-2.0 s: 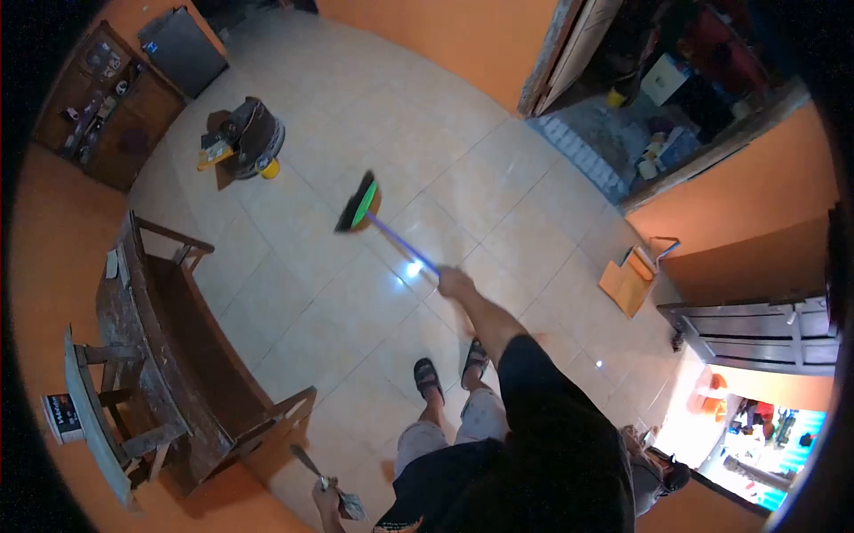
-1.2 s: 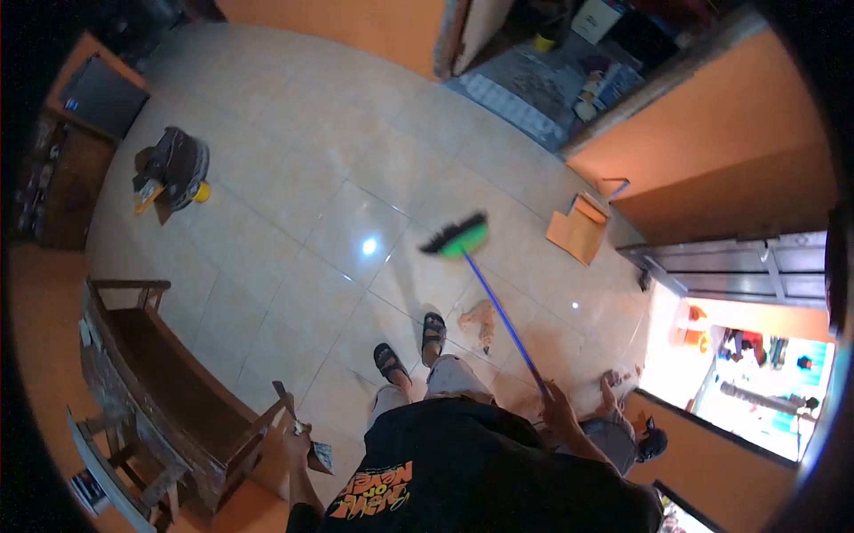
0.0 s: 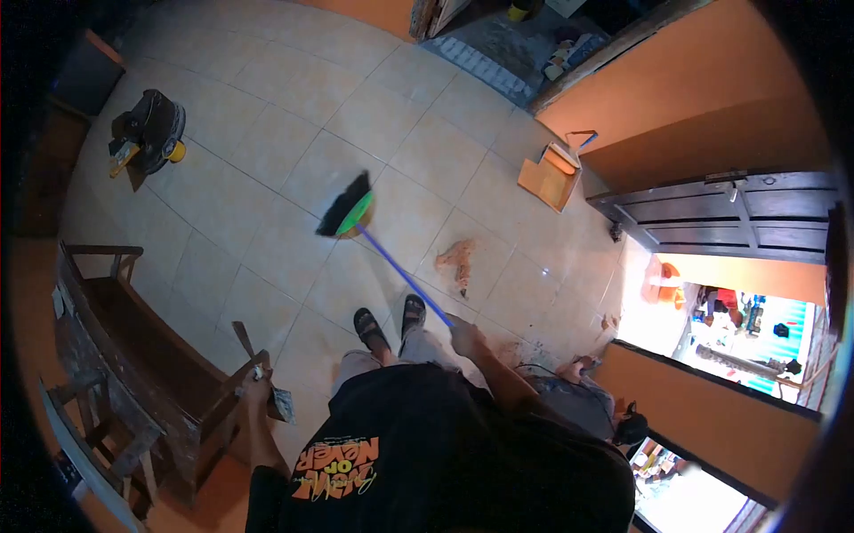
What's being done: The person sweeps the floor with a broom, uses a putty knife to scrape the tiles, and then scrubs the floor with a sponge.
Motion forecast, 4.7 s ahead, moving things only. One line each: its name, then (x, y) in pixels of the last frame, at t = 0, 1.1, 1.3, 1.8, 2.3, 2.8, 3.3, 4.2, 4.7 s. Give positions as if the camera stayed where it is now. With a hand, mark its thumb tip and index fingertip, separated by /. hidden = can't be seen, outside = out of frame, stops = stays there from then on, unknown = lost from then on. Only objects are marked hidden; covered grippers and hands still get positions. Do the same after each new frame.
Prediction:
green broom with purple handle: (363, 231) (471, 296) (397, 301) (500, 361) (404, 223) (521, 236) (548, 244) (577, 297) (623, 225)
narrow putty knife with handle: (248, 349) (280, 392) (277, 381) (281, 384) (286, 383) (325, 389) (357, 285) (352, 299) (400, 218)
wide flat scraper blade: (280, 404) (302, 436) (298, 427) (304, 429) (316, 426) (364, 429) (378, 349) (368, 352) (409, 278)
left hand: (268, 370)/(264, 374) (295, 407)/(292, 409) (293, 398)/(291, 401) (298, 401)/(295, 403) (304, 397)/(303, 398) (346, 401)/(345, 402) (374, 308)/(367, 314) (365, 320)/(359, 325) (413, 241)/(405, 245)
right hand: (454, 330)/(444, 314) (560, 426)/(561, 412) (497, 421)/(492, 407) (551, 439)/(561, 429) (517, 336)/(514, 324) (579, 335)/(576, 326) (622, 366)/(617, 358) (625, 368)/(621, 366) (635, 307)/(631, 305)

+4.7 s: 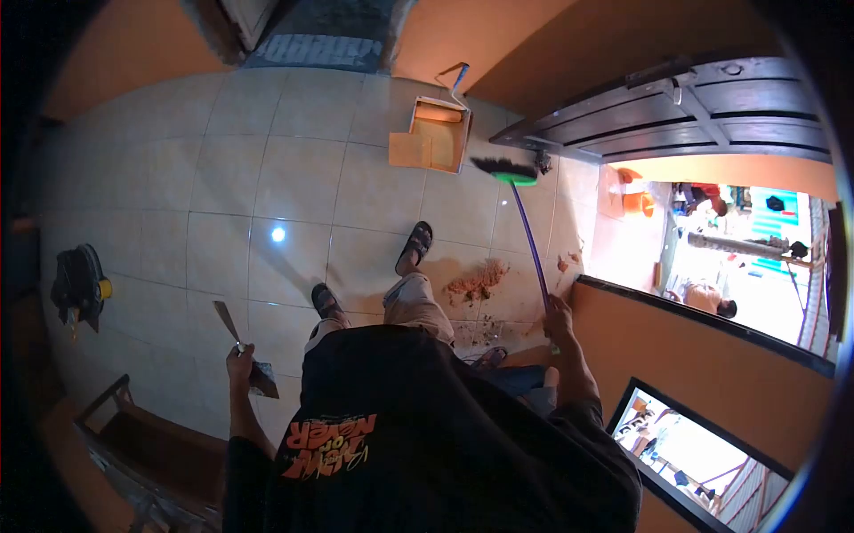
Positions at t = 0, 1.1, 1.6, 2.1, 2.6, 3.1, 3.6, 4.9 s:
green broom with purple handle: (514, 188) (495, 215) (544, 289) (568, 292) (575, 291) stops
narrow putty knife with handle: (232, 330) (286, 226) (272, 242) (301, 214) (375, 236) (406, 218) (402, 227) (351, 217)
wide flat scraper blade: (263, 380) (296, 296) (278, 301) (321, 284) (402, 322) (429, 306) (426, 309) (375, 288)
dark wooden panel door: (674, 120) (674, 120) (674, 120) (674, 120) (674, 120) (674, 120) (674, 120) (660, 103)
left hand: (251, 346)/(249, 350) (300, 251)/(291, 257) (283, 264)/(277, 271) (316, 239)/(305, 244) (398, 271)/(381, 277) (426, 253)/(407, 257) (422, 258)/(406, 265) (362, 239)/(355, 249)
right hand: (549, 301)/(545, 297) (537, 318)/(534, 309) (612, 383)/(610, 387) (661, 340)/(661, 341) (681, 324)/(681, 323) (669, 332)/(673, 331) (596, 326)/(594, 322) (602, 81)/(604, 78)

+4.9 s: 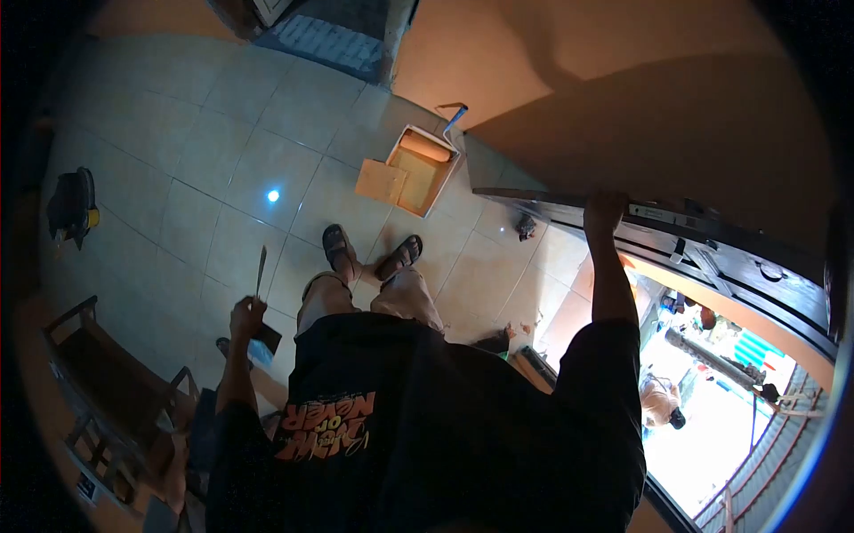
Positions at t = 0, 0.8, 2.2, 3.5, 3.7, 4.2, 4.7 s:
narrow putty knife with handle: (260, 273) (280, 248) (563, 273) (536, 289) (515, 304) (536, 302) (536, 302)
wide flat scraper blade: (263, 345) (261, 315) (477, 303) (492, 240) (492, 242) (523, 264) (513, 295)
dark wooden panel door: (660, 240) (645, 375) (624, 367) (576, 324) stops
left hand: (262, 299)/(258, 302) (267, 266)/(265, 271) (505, 278)/(499, 267) (500, 253)/(515, 232) (498, 253)/(515, 234) (536, 254)/(533, 243) (550, 288)/(557, 277)
right hand: (595, 192)/(600, 188) (561, 395)/(556, 392) (559, 440)/(562, 440) (523, 290)/(532, 289) (500, 302)/(511, 305) (520, 277)/(522, 274) (510, 298)/(510, 300)

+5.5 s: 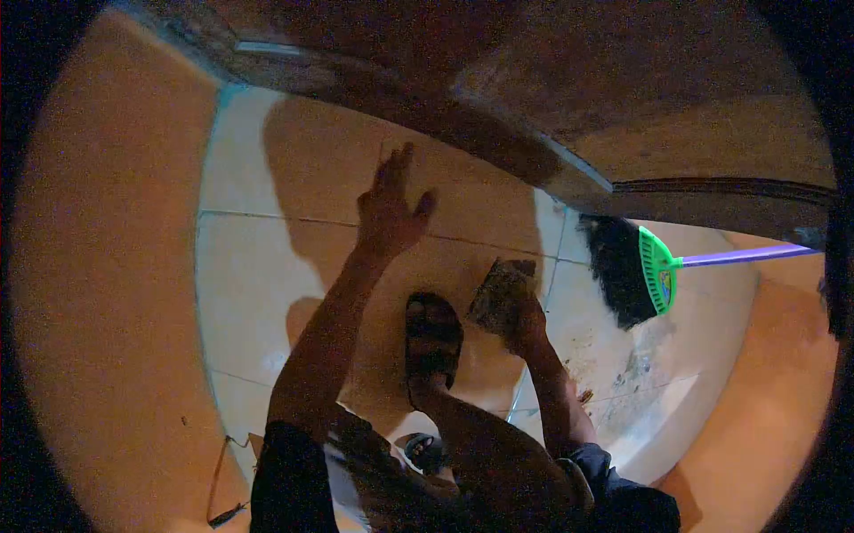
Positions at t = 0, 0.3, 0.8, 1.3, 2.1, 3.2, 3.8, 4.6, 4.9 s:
wide flat scraper blade: (502, 296) (492, 284) (466, 275) (442, 268) (424, 176) (326, 161) (317, 198) (276, 115) (271, 170)
left hand: (431, 192)/(409, 149) (321, 260)/(302, 229) (280, 307)/(262, 284) (282, 302)/(262, 281) (277, 306)/(261, 286) (286, 308)/(273, 289) (277, 299)/(263, 281) (259, 300)/(254, 298) (272, 311)/(266, 297)
right hand: (509, 292)/(505, 281) (473, 316)/(484, 285) (466, 286)/(468, 268) (443, 278)/(445, 252) (442, 177)/(444, 172) (333, 171)/(327, 155) (313, 155)/(315, 141) (281, 137)/(284, 136) (276, 165)/(280, 164)

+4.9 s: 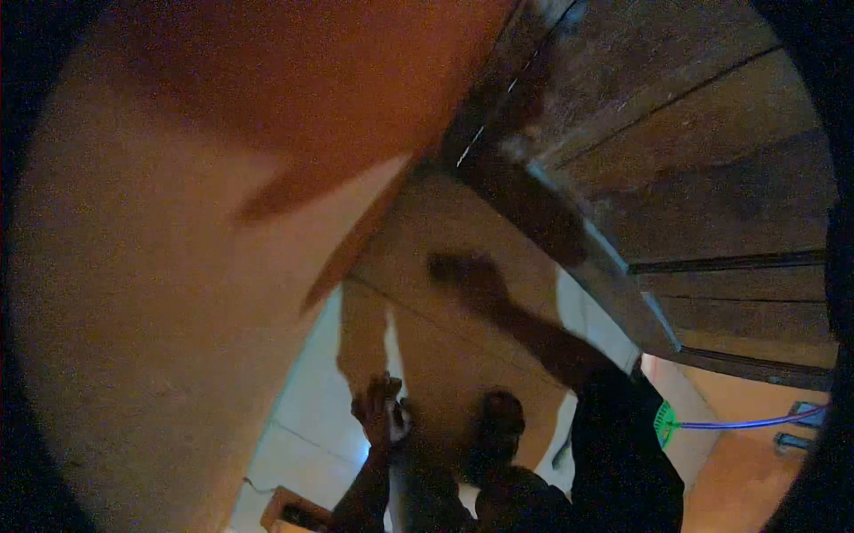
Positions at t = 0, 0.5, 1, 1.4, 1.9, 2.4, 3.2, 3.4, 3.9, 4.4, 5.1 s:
wide flat scraper blade: (446, 269) (446, 202) (412, 274) (401, 294) (388, 266) (404, 260) (476, 313) (478, 318) (482, 332) (482, 342) (404, 277)
right hand: (458, 271)/(454, 267) (442, 231)/(443, 225) (415, 277)/(415, 270) (399, 282)/(398, 288) (389, 280)/(383, 273) (393, 272)/(381, 264) (470, 327)/(461, 317) (400, 299)/(390, 289) (478, 340)/(480, 337) (479, 349)/(470, 337) (398, 291)/(395, 282)

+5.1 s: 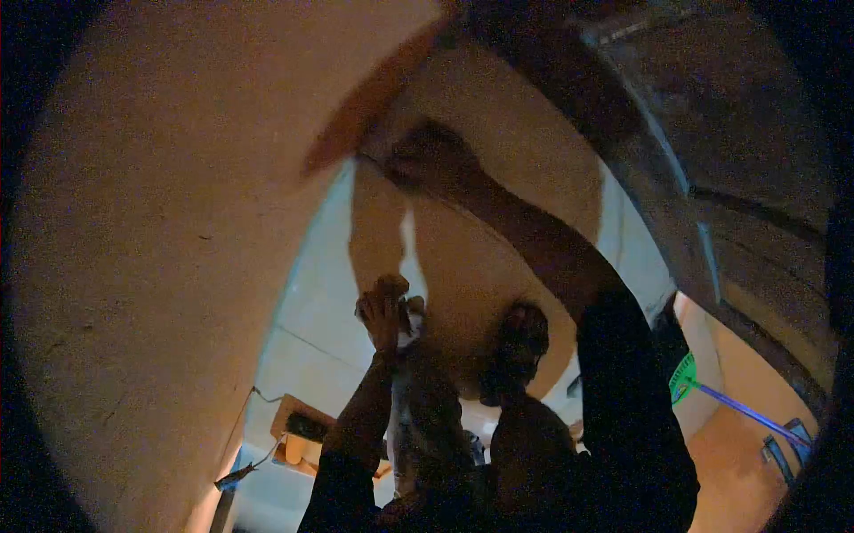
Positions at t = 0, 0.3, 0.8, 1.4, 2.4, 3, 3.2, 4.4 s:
wide flat scraper blade: (411, 156) (541, 210) (516, 278) (558, 232) (602, 258) (573, 366) (631, 317) (598, 248)
left hand: (398, 298)/(389, 292) (409, 297)/(397, 290) (394, 297)/(387, 285) (393, 298)/(383, 287) (411, 299)/(397, 298) (406, 298)/(394, 294) (370, 292)/(359, 276) (405, 299)/(401, 287)
right hand: (403, 173)/(400, 163) (529, 230)/(528, 230) (555, 257)/(557, 254) (608, 218)/(609, 219) (627, 257)/(634, 247) (570, 384)/(578, 366) (613, 325)/(621, 318) (605, 257)/(608, 246)

